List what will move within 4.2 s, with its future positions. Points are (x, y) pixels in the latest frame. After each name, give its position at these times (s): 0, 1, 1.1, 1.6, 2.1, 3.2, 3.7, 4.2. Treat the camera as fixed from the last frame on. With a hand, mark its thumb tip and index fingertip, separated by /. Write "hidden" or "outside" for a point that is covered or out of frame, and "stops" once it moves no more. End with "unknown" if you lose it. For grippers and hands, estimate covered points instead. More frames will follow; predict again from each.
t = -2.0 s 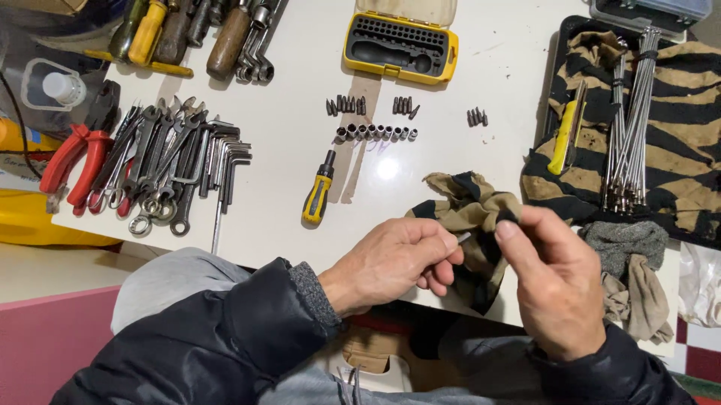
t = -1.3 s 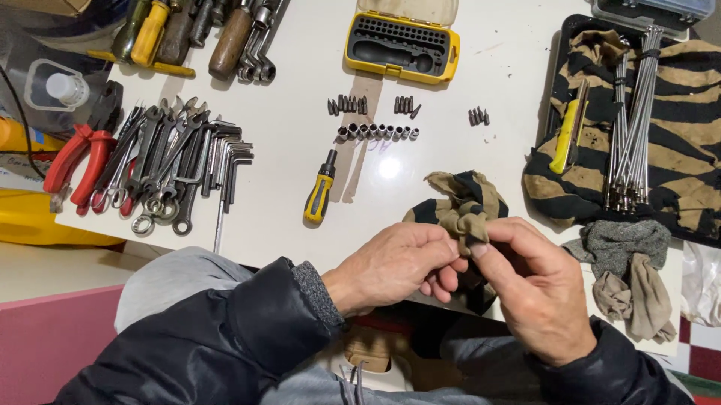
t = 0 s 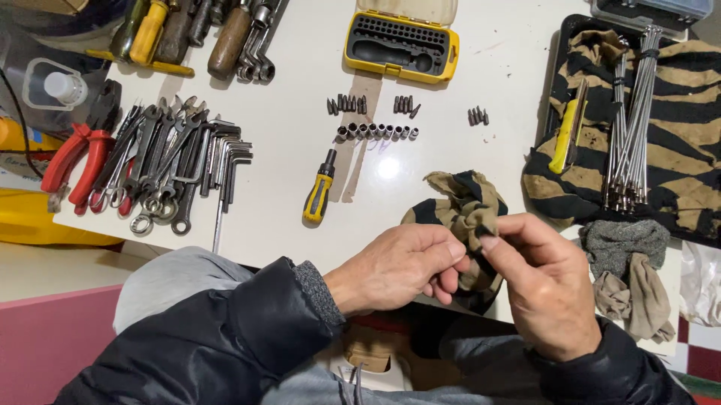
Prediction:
left hand: (461, 248)/(464, 272) (456, 247)/(455, 263) (454, 241)/(456, 258) (464, 254)/(459, 251) (455, 248)/(452, 266) (449, 232)/(448, 244) (455, 244)/(454, 250) (458, 246)/(453, 259)
right hand: (485, 241)/(481, 230) (482, 253)/(479, 236) (480, 249)/(481, 231) (479, 247)/(481, 231) (477, 252)/(476, 246) (480, 247)/(491, 210) (480, 248)/(477, 238) (478, 258)/(472, 245)

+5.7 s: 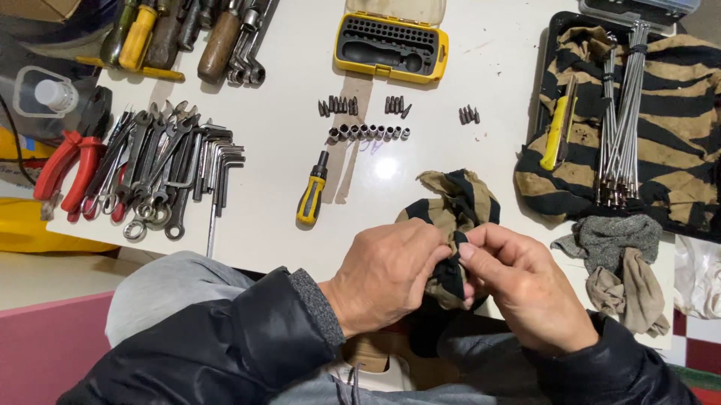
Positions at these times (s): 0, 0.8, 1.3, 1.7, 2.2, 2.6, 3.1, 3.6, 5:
left hand: (444, 245)/(429, 257) (454, 248)/(431, 268) (442, 247)/(424, 265) (453, 246)/(447, 248) (449, 237)/(444, 249) (446, 245)/(441, 240) (447, 244)/(451, 241) (446, 243)/(449, 243) (456, 245)/(446, 248)
right hand: (460, 250)/(460, 264) (464, 251)/(461, 260) (458, 258)/(450, 266) (473, 242)/(465, 253) (468, 249)/(460, 254) (474, 244)/(463, 244) (467, 250)/(462, 244) (464, 255)/(466, 241) (467, 242)/(459, 251)

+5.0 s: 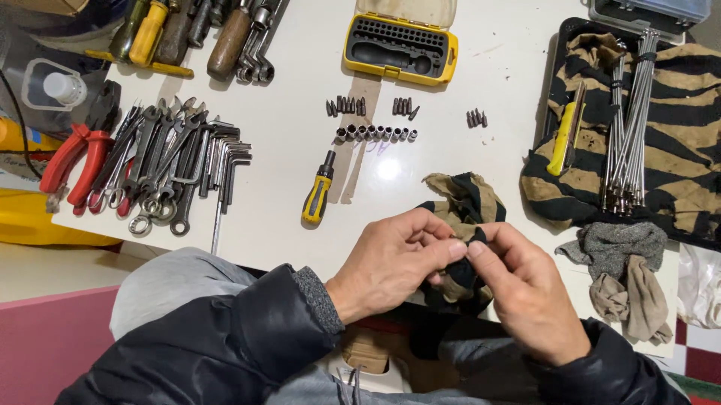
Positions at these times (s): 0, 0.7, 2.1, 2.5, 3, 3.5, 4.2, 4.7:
left hand: (461, 248)/(452, 251) (449, 228)/(446, 232) (452, 236)/(448, 251) (453, 245)/(444, 258) (445, 249)/(436, 272) (448, 248)/(444, 252) (448, 252)/(441, 258) (449, 249)/(434, 271)
right hand: (472, 245)/(464, 254) (486, 242)/(476, 218) (471, 253)/(460, 225) (468, 260)/(461, 240) (475, 270)/(464, 255) (473, 259)/(469, 240) (468, 266)/(465, 264) (469, 267)/(467, 262)

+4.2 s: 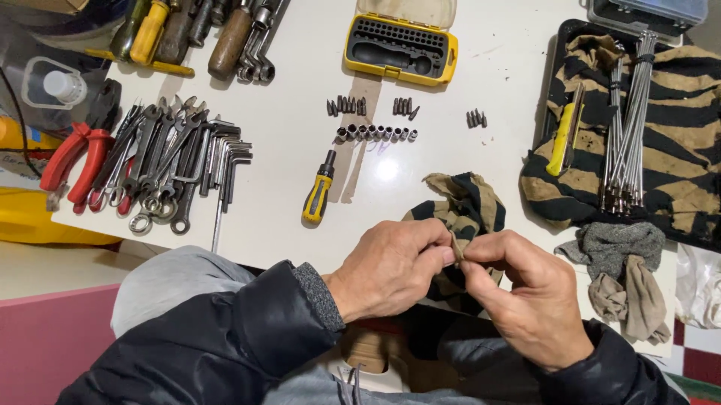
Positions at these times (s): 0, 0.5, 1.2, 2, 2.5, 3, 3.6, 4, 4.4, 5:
small metal screwdriver bit: hidden hidden (450, 245) (446, 237) (443, 232) hidden hidden hidden hidden hidden
left hand: (448, 251)/(441, 257) (449, 248)/(435, 270) (447, 231)/(440, 263) (451, 245)/(448, 251) (440, 220)/(433, 247) (443, 225)/(435, 248) (447, 233)/(440, 246) (446, 244)/(439, 256) (450, 240)/(439, 244) (446, 231)/(436, 259)
right hand: (468, 265)/(465, 263) (469, 266)/(467, 261) (471, 252)/(474, 229) (470, 254)/(475, 246) (494, 236)/(498, 208) (465, 248)/(462, 231) (471, 244)/(458, 223) (460, 258)/(460, 242) (486, 234)/(477, 215) (463, 255)/(455, 239)

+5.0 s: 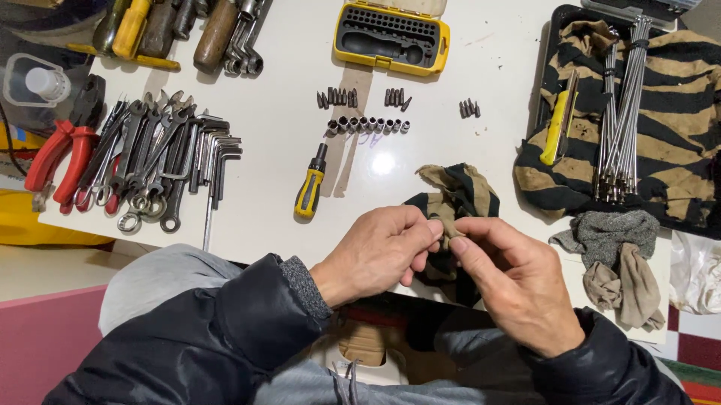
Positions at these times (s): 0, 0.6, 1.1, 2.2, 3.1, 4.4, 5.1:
left hand: (440, 224)/(431, 253) (443, 246)/(436, 246) (442, 242)/(430, 253) (447, 236)/(431, 254) (438, 235)/(425, 245) (437, 214)/(436, 232) (424, 196)/(431, 222)
right hand: (457, 248)/(450, 232) (457, 251)/(459, 271) (458, 248)/(456, 268) (454, 254)/(449, 251) (450, 242)/(463, 263) (457, 227)/(459, 224) (454, 246)/(461, 240)

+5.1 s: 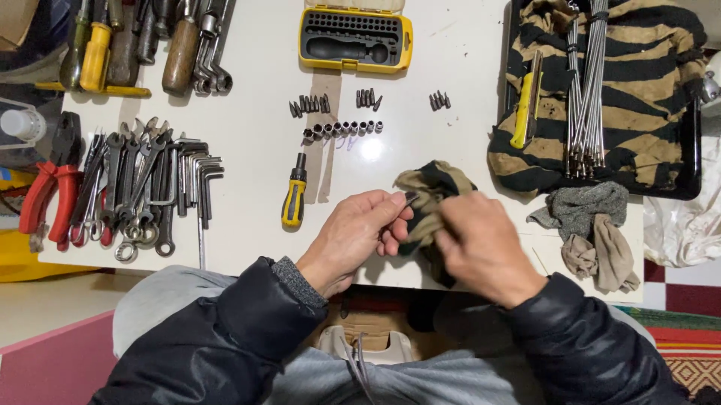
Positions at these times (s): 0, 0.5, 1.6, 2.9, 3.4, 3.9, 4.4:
black and tan striped cloth: (435, 216) (422, 230) (429, 221) (440, 246) (436, 240) (439, 249) (433, 223)
left hand: (401, 195)/(410, 218) (408, 206)/(409, 229) (412, 215)/(416, 235) (422, 221)/(421, 228) (414, 220)/(415, 227) (421, 225)/(419, 252) (412, 211)/(416, 228)
right hand: (436, 235)/(442, 229) (435, 228)/(428, 195) (438, 232)/(431, 201) (445, 232)/(442, 234) (438, 232)/(437, 217) (439, 240)/(445, 233) (443, 220)/(438, 223)

